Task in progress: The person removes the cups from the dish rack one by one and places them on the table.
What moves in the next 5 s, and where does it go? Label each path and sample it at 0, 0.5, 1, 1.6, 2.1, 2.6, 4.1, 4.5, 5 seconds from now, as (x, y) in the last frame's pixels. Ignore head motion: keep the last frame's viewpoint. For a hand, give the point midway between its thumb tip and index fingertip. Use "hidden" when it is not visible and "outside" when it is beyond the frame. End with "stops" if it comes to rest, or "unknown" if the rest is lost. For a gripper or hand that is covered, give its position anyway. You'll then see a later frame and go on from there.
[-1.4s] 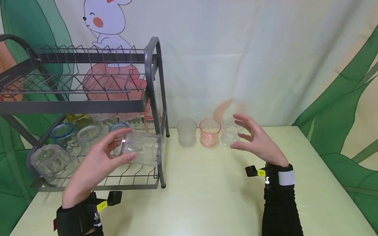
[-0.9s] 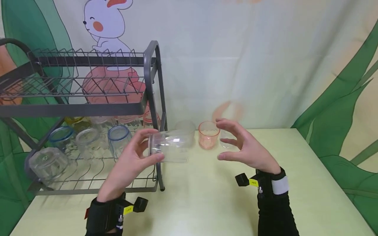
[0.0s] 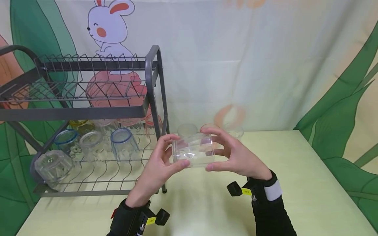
clear glass cup: (193, 150) (196, 154) (197, 153) (218, 145) (235, 143) (253, 137) (256, 139) (254, 137) (253, 136)
left hand: (181, 146) (185, 149) (186, 149) (179, 152) (164, 155) (156, 144) (137, 134) stops
right hand: (198, 146) (199, 147) (199, 146) (212, 140) (226, 137) (239, 131) (238, 132) (236, 131) (235, 129)

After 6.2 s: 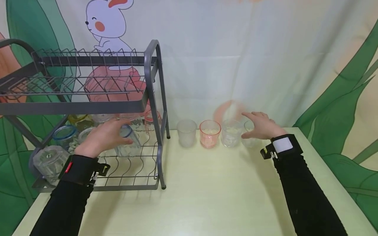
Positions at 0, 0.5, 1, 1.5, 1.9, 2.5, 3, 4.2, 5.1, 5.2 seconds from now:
light blue glass cup: (128, 140) (129, 139) (130, 150) (134, 148) (161, 149) (182, 146) (184, 146) (193, 148) (187, 153) (186, 152)
left hand: (135, 131) (133, 128) (125, 134) (127, 138) (152, 138) (170, 137) (173, 137) (180, 143) (126, 135) (118, 133)
right hand: (232, 124) (231, 133) (218, 142) (196, 148) (182, 149) (187, 140) (188, 139) (194, 140) (178, 145) (177, 145)

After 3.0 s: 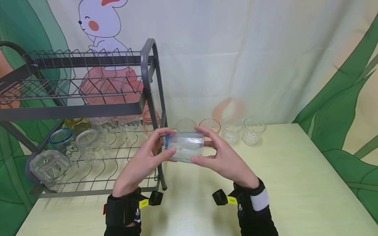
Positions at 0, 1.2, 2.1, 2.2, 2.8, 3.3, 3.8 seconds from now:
light blue glass cup: (184, 147) (193, 149) (187, 153) stops
left hand: (173, 138) (180, 143) (124, 137) (116, 135) (105, 134) stops
right hand: (188, 140) (194, 140) (178, 146) (177, 146) (178, 145) (177, 145) (175, 146)

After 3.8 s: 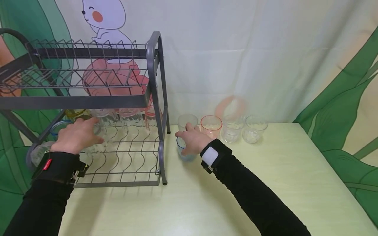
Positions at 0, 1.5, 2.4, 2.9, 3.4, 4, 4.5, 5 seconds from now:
clear glass cup: (96, 137) (107, 142) (117, 158) (130, 161) (137, 161) (152, 159) (159, 155) (164, 152)
left hand: (107, 130) (113, 129) (111, 144) (123, 148) (129, 148) (142, 150) (148, 147) (152, 144)
right hand: (176, 141) (186, 139) (180, 148) (172, 156) (165, 159) (165, 154) (167, 148) (171, 144)

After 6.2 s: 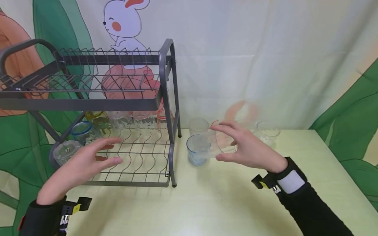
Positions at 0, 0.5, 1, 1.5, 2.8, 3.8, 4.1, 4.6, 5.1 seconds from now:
clear glass cup: (211, 144) (232, 142) (230, 150) (222, 150) stops
faceted clear glass tumbler: (68, 154) (68, 154) (74, 156) (76, 158) (76, 159) (84, 158) (91, 157) (113, 162) (130, 163)
left hand: (126, 145) (92, 140) (88, 143) (91, 147) (89, 149) (92, 148) (96, 146) (109, 150) (123, 150)
right hand: (207, 140) (220, 140) (216, 150) (210, 147) (206, 144) (212, 142) (211, 146) (196, 156) (177, 161)

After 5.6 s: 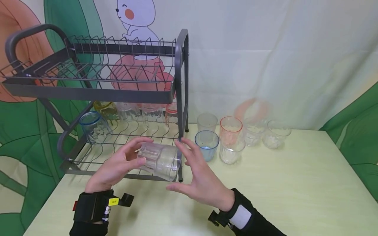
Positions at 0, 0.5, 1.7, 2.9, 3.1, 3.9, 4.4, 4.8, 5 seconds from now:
faceted clear glass tumbler: (159, 161) (170, 161) (187, 171) (256, 175) (263, 166) (260, 151) (257, 151) stops
left hand: (151, 146) (160, 146) (166, 156) (121, 131) (111, 127) (106, 117) (107, 119) stops
right hand: (169, 160) (172, 158) (187, 167) (244, 170) (249, 162) (243, 146) (240, 144) (239, 142) (238, 142)

